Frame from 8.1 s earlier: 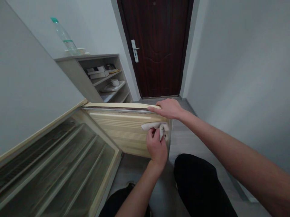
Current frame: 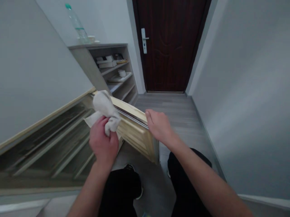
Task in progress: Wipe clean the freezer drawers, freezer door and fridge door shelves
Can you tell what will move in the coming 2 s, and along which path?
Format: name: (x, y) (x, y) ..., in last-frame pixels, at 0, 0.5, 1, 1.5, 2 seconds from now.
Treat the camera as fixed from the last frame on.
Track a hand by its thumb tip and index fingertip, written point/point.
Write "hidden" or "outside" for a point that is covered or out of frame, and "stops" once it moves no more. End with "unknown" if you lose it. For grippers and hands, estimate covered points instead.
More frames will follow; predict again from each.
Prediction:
white cleaning cloth: (104, 112) (137, 137) (152, 160) (152, 165) (127, 194)
cream freezer door: (131, 128) (113, 127) (121, 131) (123, 127) (93, 141)
left hand: (116, 128)/(114, 123) (143, 158)/(145, 148) (155, 166)/(158, 159) (160, 171)/(160, 169) (121, 198)/(125, 190)
right hand: (146, 112)/(144, 119) (139, 115)/(134, 129) (138, 121)/(133, 126) (141, 118)/(136, 123) (79, 176)/(89, 156)

